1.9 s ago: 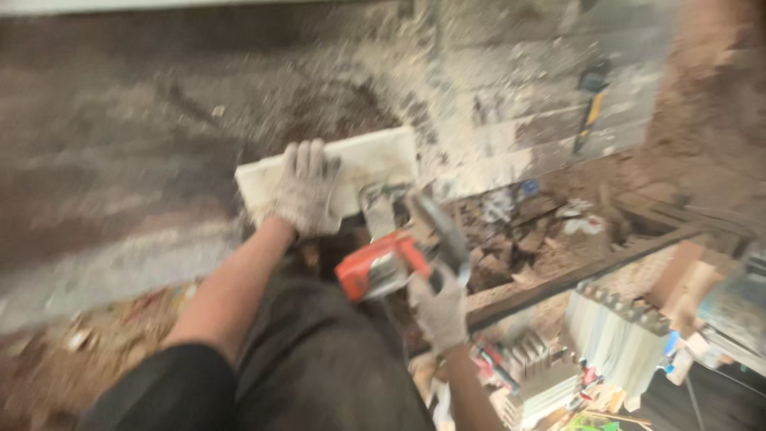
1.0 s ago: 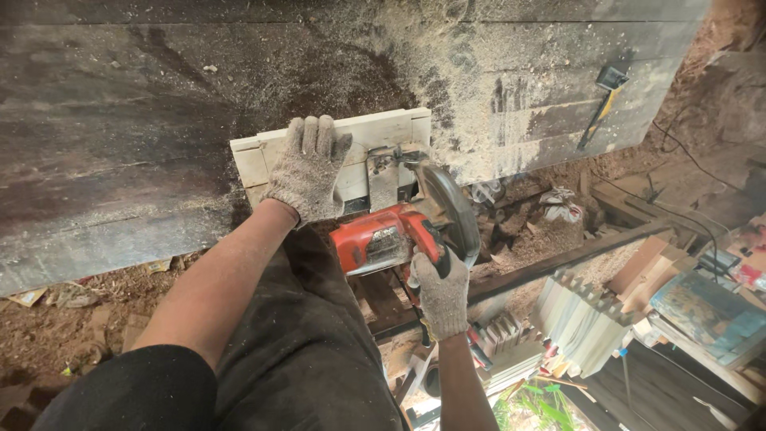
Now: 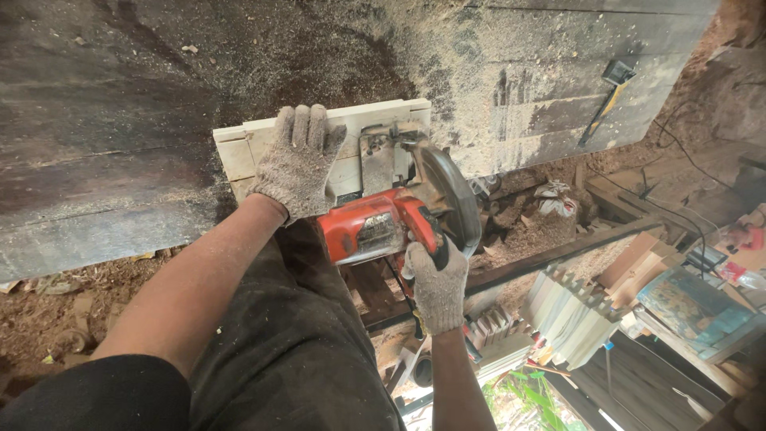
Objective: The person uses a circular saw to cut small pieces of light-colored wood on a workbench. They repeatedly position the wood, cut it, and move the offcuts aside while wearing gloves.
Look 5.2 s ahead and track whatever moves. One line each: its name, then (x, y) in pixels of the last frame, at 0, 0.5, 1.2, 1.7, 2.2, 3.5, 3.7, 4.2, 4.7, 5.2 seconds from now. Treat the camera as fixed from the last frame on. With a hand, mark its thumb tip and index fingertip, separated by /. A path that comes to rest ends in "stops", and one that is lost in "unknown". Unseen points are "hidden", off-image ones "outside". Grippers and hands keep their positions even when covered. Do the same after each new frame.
red circular saw: (401, 211) (401, 195) (402, 178) (403, 150) (400, 116) (578, 158) (594, 155) stops
pair of short pale wooden boards: (326, 156) (324, 157) (322, 156) (323, 160) (325, 162) (341, 147) stops
small pale wood offcuts: hidden hidden hidden hidden hidden (432, 144) (432, 144) (419, 135) (423, 121) (421, 85)
left hand: (329, 198)/(338, 125) (326, 182)/(337, 126) (320, 175)/(335, 128) (330, 188)/(335, 136) (334, 192)/(335, 138) (338, 199)/(336, 120) (335, 197)/(335, 119) (338, 197)/(335, 118) stops
right hand: (414, 246)/(412, 241) (414, 236)/(413, 229) (414, 222)/(413, 215) (415, 202)/(413, 193) (417, 170)/(418, 161) (520, 162)/(540, 151) (455, 168)/(463, 150) (413, 150)/(422, 145) (418, 122)/(428, 113) (414, 75)/(429, 75)

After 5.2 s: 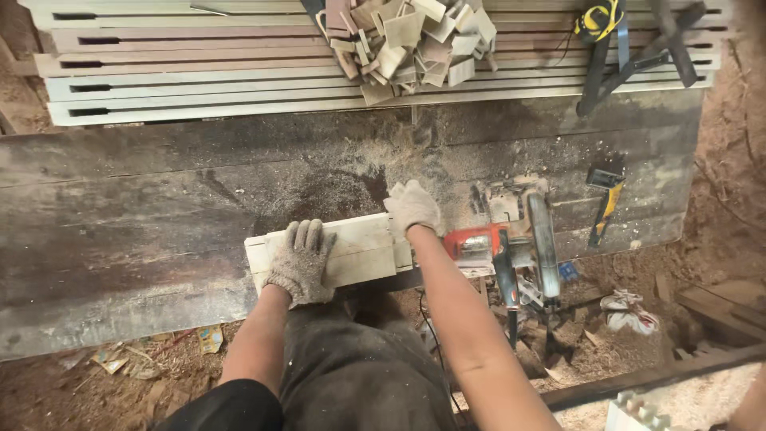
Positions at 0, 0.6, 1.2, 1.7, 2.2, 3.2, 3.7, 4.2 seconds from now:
pair of short pale wooden boards: (329, 254) (330, 255) (327, 245) (317, 229) (340, 241) (317, 253) stops
small pale wood offcuts: (395, 201) (462, 42) hidden hidden hidden hidden hidden hidden
left hand: (328, 291)/(329, 229) (326, 289)/(331, 229) (327, 255)/(326, 215) (380, 221)/(332, 202) (367, 255)/(345, 205) (313, 282)/(327, 223) stops
right hand: (388, 195)/(402, 193) (459, 80)/(453, 77) (378, 284)/(345, 233) (336, 287)/(358, 239) (407, 233)/(415, 219) (422, 231)/(420, 236) (410, 225)/(406, 233) (405, 244)/(405, 236)

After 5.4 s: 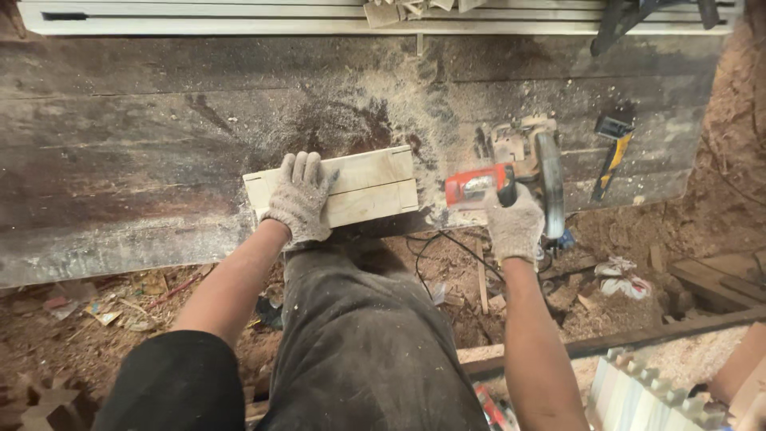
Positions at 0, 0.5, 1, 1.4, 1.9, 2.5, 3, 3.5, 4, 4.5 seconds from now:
red circular saw: (510, 180) (428, 241) (381, 240) (374, 235) (374, 230) (369, 219) (365, 206) (364, 197) (364, 185) (361, 173)
left hand: (324, 227)/(334, 163) (323, 226)/(331, 167) (320, 226)/(331, 169) (320, 225)/(331, 169) (320, 227)/(331, 170) (320, 227)/(332, 170) (323, 228)/(333, 171) (323, 208)/(335, 172) (321, 213)/(336, 173) (329, 219)/(337, 174)
right hand: (491, 184)/(505, 185) (447, 274)/(446, 269) (393, 273)/(394, 273) (389, 267)/(389, 268) (387, 265)/(388, 261) (382, 257)/(385, 252) (378, 244)/(380, 241) (376, 232)/(380, 230) (374, 222)/(379, 219) (372, 212)/(375, 208)

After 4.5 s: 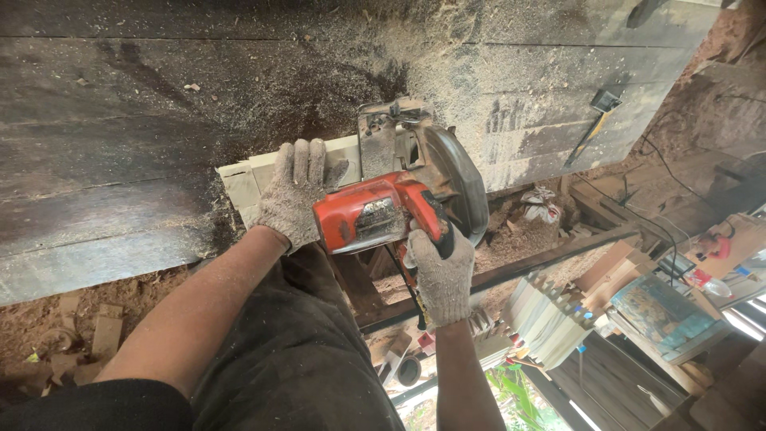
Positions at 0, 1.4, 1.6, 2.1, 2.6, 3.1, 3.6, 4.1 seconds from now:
red circular saw: (403, 189) (476, 198) (517, 192) (530, 171) (537, 179) stops
pair of short pale wooden boards: (328, 180) (343, 170) (349, 176) (348, 170) (342, 166) (340, 175) (346, 169) (348, 169)
small pale wood offcuts: hidden (425, 160) (425, 160) (425, 160) (428, 159) (426, 147) (515, 18) hidden
left hand: (332, 213)/(342, 159) (333, 214)/(346, 153) (340, 221)/(354, 153) (341, 216)/(346, 148) (333, 212)/(344, 148) (334, 222)/(341, 154) (335, 218)/(342, 153) (336, 202)/(349, 143)
right hand: (416, 236)/(413, 225) (481, 242)/(483, 238) (506, 213)/(519, 208) (520, 192)/(531, 185) (428, 180)/(437, 169) (426, 154)/(435, 144) (498, 49)/(499, 40) (558, 25)/(544, 25)

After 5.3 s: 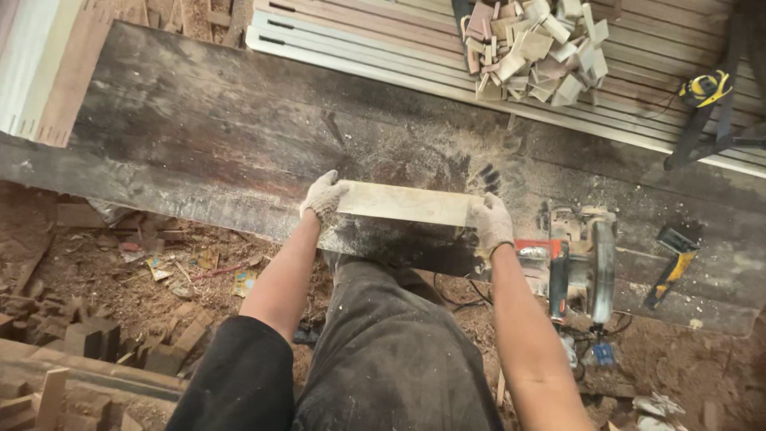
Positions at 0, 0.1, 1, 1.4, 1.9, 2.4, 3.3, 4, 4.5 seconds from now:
red circular saw: (570, 261) (570, 261) (570, 261) (570, 261) (570, 261) (570, 261) (575, 256) (480, 290) (449, 272)
pair of short pale wooden boards: (405, 204) (409, 202) (413, 210) (411, 218) (415, 232) (412, 230) (416, 224) (399, 233) (398, 233)
left hand: (347, 187)/(340, 181) (350, 187)/(342, 184) (349, 200)/(343, 202) (354, 209)/(349, 190) (350, 232)/(348, 214) (423, 251)/(433, 197) (420, 251)/(425, 202) (405, 247)/(411, 226) (406, 247)/(412, 223)
right hand: (476, 204)/(480, 195) (475, 207)/(471, 195) (481, 226)/(482, 237) (474, 236)/(469, 222) (480, 251)/(485, 226) (461, 251)/(470, 245) (553, 264)/(571, 263) (496, 323)/(494, 325) (451, 299)/(448, 304)

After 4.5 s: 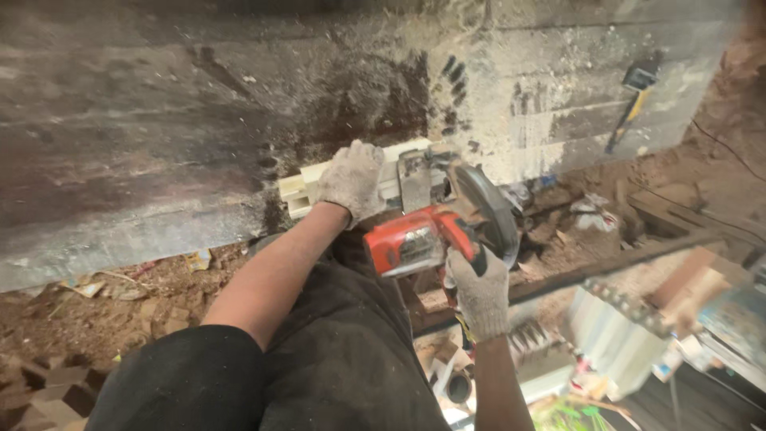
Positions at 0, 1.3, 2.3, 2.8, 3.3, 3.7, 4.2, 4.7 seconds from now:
red circular saw: (443, 223) (431, 210) (431, 194) (430, 179) (478, 201) (563, 177) (558, 169) (558, 169)
pair of short pale wooden boards: (361, 178) (350, 190) (351, 186) (352, 188) (372, 185) (393, 176) (372, 173) (332, 190)
left hand: (376, 194)/(375, 160) (367, 183)/(370, 166) (366, 184)/(371, 163) (371, 190)/(371, 172) (388, 187)/(386, 162) (400, 193)/(399, 160) (373, 190)/(368, 161) (343, 211)/(325, 168)
right hand: (453, 257)/(450, 260) (444, 249)/(440, 242) (443, 237)/(442, 228) (442, 215)/(442, 210) (492, 227)/(496, 215) (544, 189)/(555, 185) (526, 181)/(552, 169) (441, 137)/(442, 123)

